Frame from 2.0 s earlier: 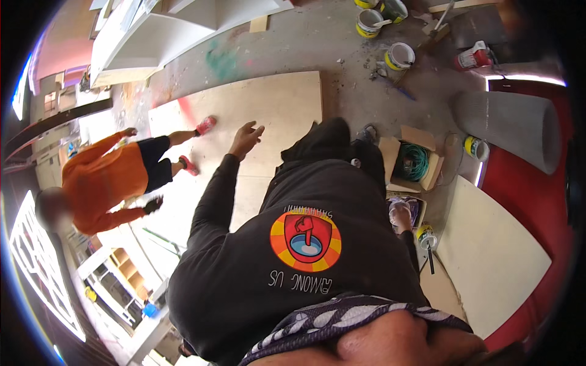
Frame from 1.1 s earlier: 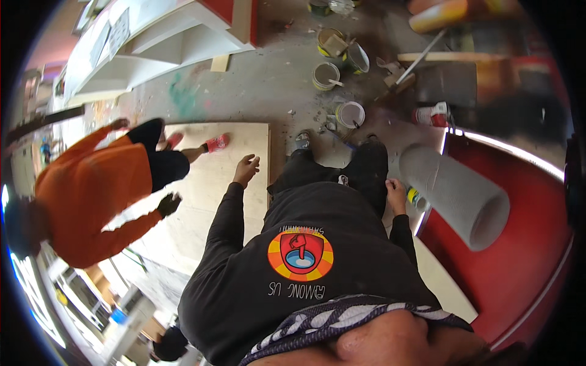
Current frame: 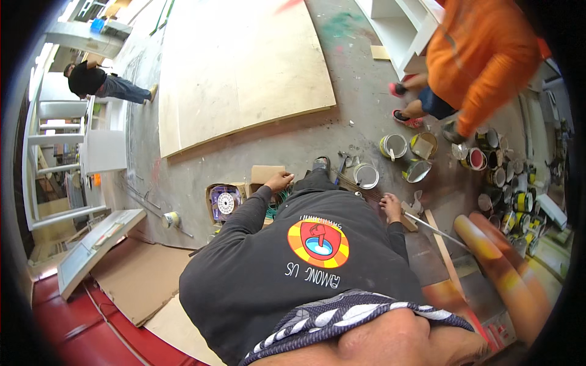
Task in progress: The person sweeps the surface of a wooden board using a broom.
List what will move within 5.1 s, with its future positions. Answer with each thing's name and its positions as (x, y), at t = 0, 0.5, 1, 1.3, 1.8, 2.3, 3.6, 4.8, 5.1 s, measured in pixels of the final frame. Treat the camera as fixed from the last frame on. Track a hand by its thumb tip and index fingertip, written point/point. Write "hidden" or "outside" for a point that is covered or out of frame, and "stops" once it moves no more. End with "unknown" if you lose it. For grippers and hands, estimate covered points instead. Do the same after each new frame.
stick broom with white handle: (418, 220) (418, 220) (418, 220) (418, 220) (411, 221) (405, 232) (286, 113) (302, 107) (300, 104)
left hand: (294, 176)/(292, 178) (277, 170)/(279, 170) (284, 184)/(279, 182) (281, 209)/(268, 208) (284, 232)/(278, 238) (284, 222)/(278, 227) (252, 194)/(260, 195) (269, 203)/(275, 204) (262, 198)/(268, 200)
right hand: (386, 196)/(384, 194) (393, 220)/(391, 219) (377, 235)/(377, 234) (407, 225)/(409, 222) (421, 230)/(426, 223) (416, 240)/(418, 239) (326, 129)/(325, 128) (346, 125)/(343, 130) (336, 120)/(333, 127)

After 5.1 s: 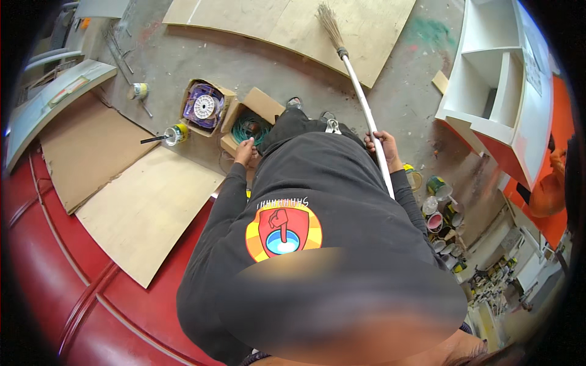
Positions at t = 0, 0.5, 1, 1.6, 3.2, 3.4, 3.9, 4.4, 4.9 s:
stick broom with white handle: (356, 84) (352, 65) (311, 21) outside outside outside (128, 20) (121, 34) (120, 35)
left hand: (252, 137)/(254, 141) (251, 133)/(253, 138) (232, 119)/(236, 123) (178, 80)/(184, 81) (104, 77)/(106, 78) (104, 70)/(107, 71) (100, 52)/(102, 54) (109, 38)/(110, 39) (107, 45)/(108, 47)
right hand: (377, 132)/(369, 134) (368, 116)/(370, 116) (331, 50)/(332, 51) outside (148, 12)/(148, 14) (145, 6)/(146, 7) (114, 41)/(115, 42) (104, 60)/(107, 63) (105, 62)/(107, 65)

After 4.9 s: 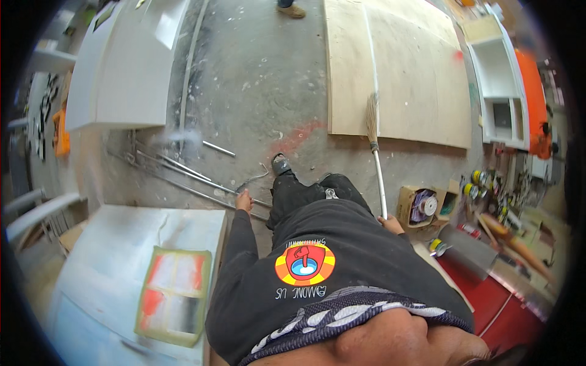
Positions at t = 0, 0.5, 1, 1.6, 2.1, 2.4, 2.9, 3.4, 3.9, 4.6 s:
stick broom with white handle: (379, 171) (376, 175) (384, 184) (413, 181) (355, 190) (352, 185) (364, 170) (364, 170) (365, 162) (398, 124)
left hand: (247, 189)/(249, 192) (264, 161)/(263, 165) (294, 182)/(287, 180) (275, 203)/(272, 206) (287, 195)/(286, 197) (281, 199)/(281, 201) (272, 197)/(274, 200) (273, 192)/(275, 195) (273, 193)/(274, 196) (269, 145)/(268, 150)
right hand: (379, 216)/(382, 219) (371, 213)/(369, 214) (380, 217)/(377, 215) (407, 209)/(406, 204) (385, 229)/(384, 220) (391, 225)/(389, 215) (390, 214)/(389, 204) (386, 216)/(386, 205) (387, 209)/(388, 199) (400, 160)/(400, 161)

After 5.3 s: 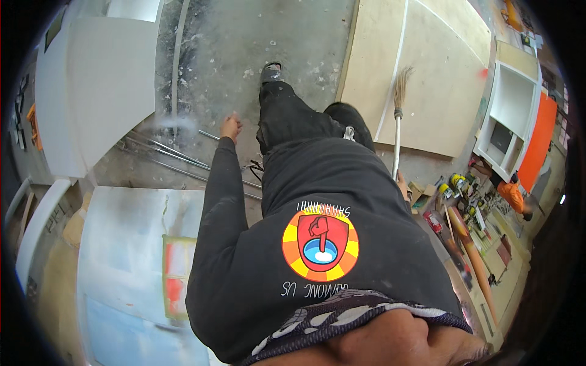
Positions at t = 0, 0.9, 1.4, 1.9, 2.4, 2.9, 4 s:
stick broom with white handle: (397, 139) (390, 123) (385, 124) (385, 128) (379, 124) (380, 126) (372, 147)
left hand: (238, 112)/(239, 116) (226, 82)/(228, 86) (223, 77)/(224, 81) (232, 65)/(232, 70) (234, 63)/(235, 68) (260, 52)/(258, 61) (428, 339)/(433, 313)
right hand: (393, 177)/(403, 167) (381, 161)/(391, 153) (371, 161)/(382, 154) (362, 161)/(373, 155) (356, 159)/(369, 152) (357, 157)/(357, 161) (353, 175)/(345, 176)

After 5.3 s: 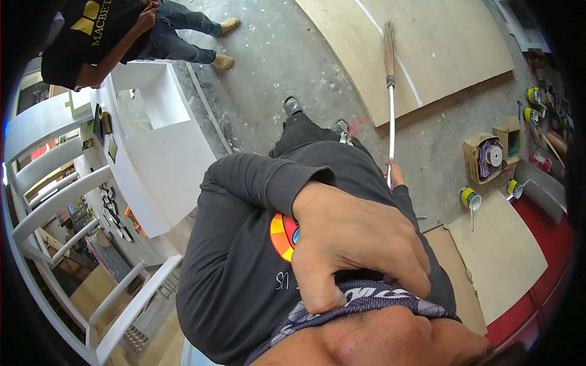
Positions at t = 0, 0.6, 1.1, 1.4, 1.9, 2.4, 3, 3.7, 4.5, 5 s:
stick broom with white handle: (392, 112) (392, 112) (392, 114) (387, 119) (383, 108) (389, 113) (390, 108) (377, 92) (374, 86) (372, 80)
left hand: (338, 301)/(387, 284) (342, 307)/(406, 293) (371, 289)/(368, 280) (346, 248)/(349, 233) (303, 128)/(297, 122) (294, 122)/(291, 125) (287, 113)/(284, 115) (244, 90)/(245, 96) (238, 95)/(238, 101) (244, 78)/(245, 82)
right hand: (392, 158)/(386, 164) (392, 159)/(387, 164) (385, 157)/(382, 163) (379, 160)/(377, 167) (381, 162)/(380, 166) (383, 150)/(381, 152) (388, 147)/(385, 151) (378, 130)/(374, 137) (366, 121)/(366, 130) (362, 113)/(364, 123)

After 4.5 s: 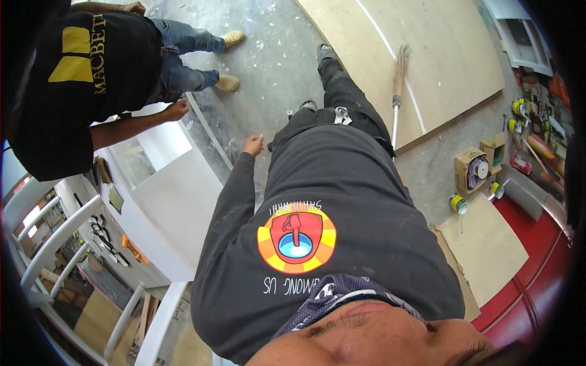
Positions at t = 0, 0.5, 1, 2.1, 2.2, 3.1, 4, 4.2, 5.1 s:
stick broom with white handle: (396, 126) (398, 125) (404, 115) (400, 77) (413, 95) outside (437, 49) (438, 10) (449, 30)
left hand: (263, 133)/(263, 139) (272, 115)/(271, 119) (279, 115)/(276, 121) (285, 75)/(283, 81) (286, 69)/(283, 74) (298, 13)/(292, 20) outside outside outside
right hand: (389, 161)/(386, 166) (390, 159)/(388, 164) (398, 160)/(402, 160) (404, 109)/(406, 103) (408, 127)/(411, 122) (404, 19)/(405, 16) (435, 73)/(435, 69) (441, 34)/(440, 32) (444, 39)/(443, 42)

